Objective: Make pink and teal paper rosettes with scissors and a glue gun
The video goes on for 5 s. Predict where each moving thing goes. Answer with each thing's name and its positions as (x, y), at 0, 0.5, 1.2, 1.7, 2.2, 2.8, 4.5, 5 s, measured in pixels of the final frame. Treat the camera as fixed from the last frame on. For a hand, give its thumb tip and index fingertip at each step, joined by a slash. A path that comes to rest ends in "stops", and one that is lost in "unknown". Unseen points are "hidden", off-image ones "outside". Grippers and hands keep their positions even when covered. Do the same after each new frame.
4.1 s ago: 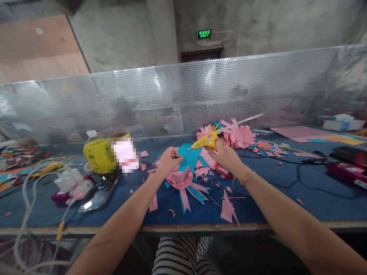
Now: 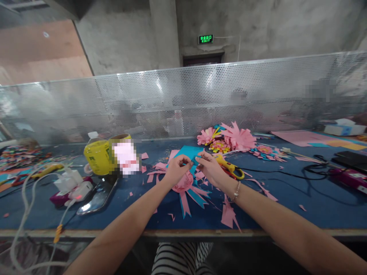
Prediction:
yellow glue gun: (223, 161) (216, 160) (213, 146) (208, 145) (208, 145) (208, 145) (262, 159) (263, 160)
small teal paper strip: (193, 162) (182, 159) (184, 161) (186, 161) (186, 161) (186, 160) (181, 159) (181, 158)
left hand: (192, 163)/(191, 164) (183, 157)/(181, 159) (185, 161)/(183, 163) (186, 162)/(184, 165) (186, 161)/(184, 164) (187, 161)/(184, 164) (182, 157)/(179, 160) (183, 157)/(180, 160)
right hand: (196, 158)/(199, 158) (218, 161)/(218, 161) (215, 154)/(220, 148) (210, 153)/(214, 148) (211, 153)/(214, 149) (211, 153)/(214, 148) (250, 171)/(245, 166) (247, 172)/(242, 170)

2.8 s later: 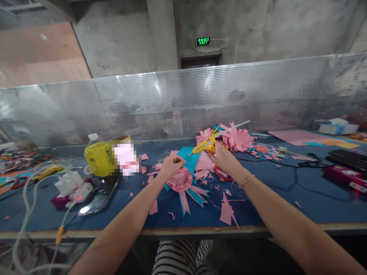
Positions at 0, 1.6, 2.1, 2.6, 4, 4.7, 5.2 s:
yellow glue gun: (206, 145) (259, 158) (259, 159) (260, 156) hidden hidden hidden
pink and teal paper rosette with ribbon tails: (180, 180) (180, 180) (180, 180) (180, 180) (180, 180) (179, 176) (174, 165)
small teal paper strip: (185, 160) (180, 159) (180, 159) (180, 159) (194, 164) hidden hidden
left hand: (186, 161)/(183, 164) (181, 157)/(179, 160) (182, 157)/(179, 160) (182, 157)/(179, 160) (192, 164)/(189, 164) (178, 167)/(180, 161) (173, 157)/(170, 153)
right hand: (210, 153)/(212, 148) (248, 170)/(243, 166) (245, 171)/(240, 169) unknown

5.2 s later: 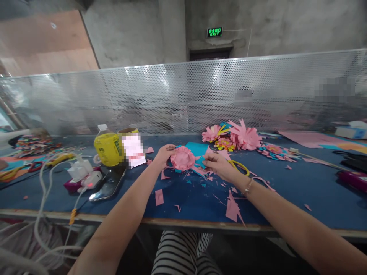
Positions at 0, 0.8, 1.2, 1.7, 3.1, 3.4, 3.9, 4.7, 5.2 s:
pink and teal paper rosette with ribbon tails: (183, 159) (184, 159) (184, 146) (192, 152) (194, 150) (196, 150) (195, 151) (192, 157) (193, 156)
left hand: (180, 152)/(176, 147) (180, 156)/(179, 146) (178, 147)/(175, 141) (187, 152)/(185, 147) (186, 148)/(183, 146) (184, 147)/(185, 147) (188, 155)/(183, 150) (188, 151)/(186, 149) (191, 156)/(190, 149)
right hand: (203, 162)/(204, 161) (199, 177)/(198, 176) (199, 169)/(200, 168) (201, 159)/(199, 159) (202, 158)/(203, 157) (205, 156)/(206, 157) (203, 157)/(205, 158) (205, 164)/(201, 162) (205, 167)/(204, 162)

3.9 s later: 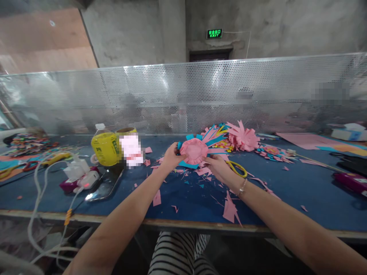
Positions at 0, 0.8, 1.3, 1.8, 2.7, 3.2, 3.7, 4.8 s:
right hand: (201, 158)/(203, 159) (203, 165)/(199, 163) (203, 168)/(202, 163) (204, 155)/(206, 154) stops

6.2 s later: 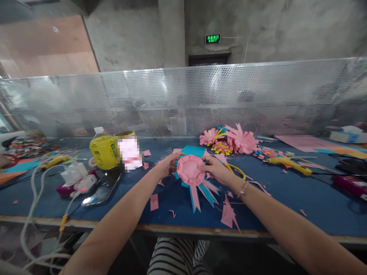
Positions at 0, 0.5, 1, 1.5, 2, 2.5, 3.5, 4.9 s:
pink and teal paper rosette with ribbon tails: (191, 170) (194, 162) (193, 162) (191, 169) (192, 169) (194, 166) (202, 150) (199, 152)
left hand: (182, 152)/(186, 155) (188, 163)/(188, 152) (180, 152)/(185, 151) (182, 153)/(183, 156) (186, 157)/(186, 159) (189, 160)/(190, 153) (192, 167)/(191, 158) (192, 163)/(190, 161)
right hand: (199, 167)/(200, 164) (202, 162)/(202, 155) (201, 163)/(200, 156) (201, 167)/(195, 163) (201, 168)/(195, 164) (203, 165)/(199, 158) (208, 153)/(211, 148) (206, 159)/(209, 150)

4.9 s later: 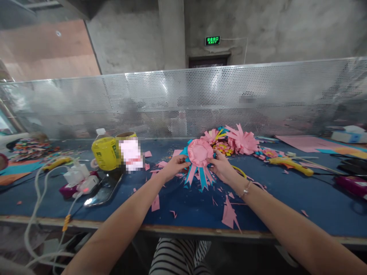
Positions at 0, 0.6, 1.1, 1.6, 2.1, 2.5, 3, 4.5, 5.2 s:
left hand: (192, 164)/(191, 162) (191, 161)/(190, 161) (192, 162)/(191, 159) (190, 160)/(185, 158) (190, 166)/(199, 152) (190, 167)/(201, 154) stops
right hand: (206, 160)/(210, 151) (204, 160)/(208, 151) (204, 159)/(208, 152) (203, 159)/(206, 152) (203, 159)/(205, 156) stops

